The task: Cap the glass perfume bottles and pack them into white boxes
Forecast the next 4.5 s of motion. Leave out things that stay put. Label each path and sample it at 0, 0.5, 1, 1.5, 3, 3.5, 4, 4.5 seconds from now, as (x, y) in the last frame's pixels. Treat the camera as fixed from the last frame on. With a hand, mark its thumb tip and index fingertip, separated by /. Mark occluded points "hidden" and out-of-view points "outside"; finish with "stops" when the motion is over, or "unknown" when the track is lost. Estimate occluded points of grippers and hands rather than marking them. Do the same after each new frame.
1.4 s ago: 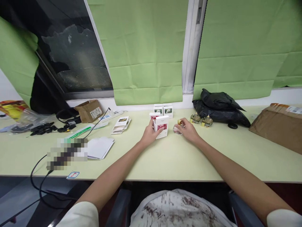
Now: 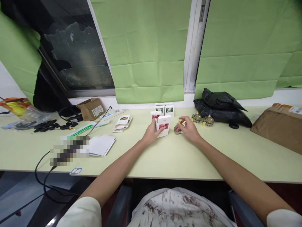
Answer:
glass perfume bottle with gold cap: (178, 128) (181, 129) (178, 128) (178, 127) (177, 128) (179, 120) (172, 126) (170, 128)
left hand: (165, 127)/(161, 122) (165, 127)/(161, 121) (165, 128)/(161, 122) (165, 129)/(160, 122) (158, 130)/(163, 124) stops
right hand: (179, 123)/(179, 119) (178, 124)/(179, 120) (177, 125)/(178, 121) (176, 126)/(179, 124) (176, 127)/(180, 129) (179, 121)/(181, 119) (172, 128)/(173, 123) (171, 130)/(170, 126)

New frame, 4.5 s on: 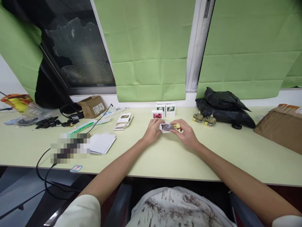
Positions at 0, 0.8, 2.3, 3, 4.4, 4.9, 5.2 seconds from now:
glass perfume bottle with gold cap: (171, 127) (172, 125) (171, 118) stops
left hand: (160, 129)/(166, 124) (162, 129)/(166, 124) (172, 133)/(172, 126) stops
right hand: (172, 130)/(171, 125) (174, 129)/(171, 124) (175, 126)/(174, 118) (176, 126)/(174, 119) (174, 128)/(174, 115) (172, 129)/(173, 114) (172, 129)/(172, 115)

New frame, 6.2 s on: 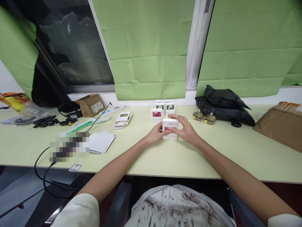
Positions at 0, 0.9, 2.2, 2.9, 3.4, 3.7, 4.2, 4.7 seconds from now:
left hand: (172, 131)/(171, 125) (171, 132)/(170, 126) (172, 134)/(170, 128) (171, 134)/(169, 129) (172, 134)/(168, 126) (171, 131)/(165, 126) (172, 134)/(167, 125) (169, 130)/(168, 119)
right hand: (170, 128)/(169, 116) (170, 128)/(169, 118) (169, 128)/(169, 125) (168, 128)/(169, 124) (172, 127)/(172, 119) (172, 127)/(174, 123) stops

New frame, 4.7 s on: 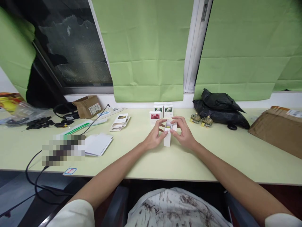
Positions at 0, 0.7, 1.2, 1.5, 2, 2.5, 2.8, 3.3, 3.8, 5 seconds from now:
left hand: (168, 132)/(167, 121) (172, 135)/(167, 127) (167, 128)/(163, 123) (167, 128)/(164, 122) (162, 126)/(164, 123) (163, 127)/(160, 124) (167, 129)/(165, 127) (163, 126)/(165, 126) (163, 126)/(164, 122) (163, 128)/(165, 124)
right hand: (171, 131)/(171, 124) (173, 129)/(170, 129) (175, 124)/(173, 119) (176, 124)/(176, 118) (178, 123)/(176, 122) (174, 126)/(172, 126) (174, 126)/(172, 126) (175, 124)/(174, 127) (175, 125)/(177, 123) (174, 127)/(172, 122)

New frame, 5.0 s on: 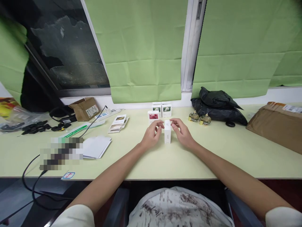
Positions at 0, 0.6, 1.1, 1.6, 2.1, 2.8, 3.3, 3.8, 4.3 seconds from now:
white perfume box with red picture: (168, 132) (168, 130) (176, 120) (176, 119) (171, 117) (168, 116) stops
left hand: (162, 128)/(164, 123) (158, 123)/(160, 124) (152, 120)/(149, 118) (153, 121)/(150, 118) (156, 122)/(154, 118) (156, 123)/(152, 117) (157, 126)/(153, 119) (158, 128)/(157, 121) (160, 129)/(157, 124)
right hand: (172, 126)/(170, 121) (169, 133)/(168, 125) (178, 124)/(181, 119) (177, 125)/(177, 121) (172, 128)/(171, 122) (168, 130)/(168, 123) stops

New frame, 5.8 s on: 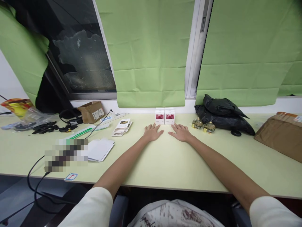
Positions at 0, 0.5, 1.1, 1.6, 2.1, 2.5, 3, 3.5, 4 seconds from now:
left hand: (164, 131)/(160, 125) (164, 129)/(160, 124) (157, 135)/(156, 129) (155, 134)/(153, 133) (152, 132)/(149, 134) (148, 130)/(147, 129) (129, 125)/(119, 121) (128, 127)/(120, 126) (133, 123)/(125, 121)
right hand: (169, 132)/(172, 125) (169, 131)/(171, 124) (175, 135)/(175, 129) (176, 135)/(175, 129) stops

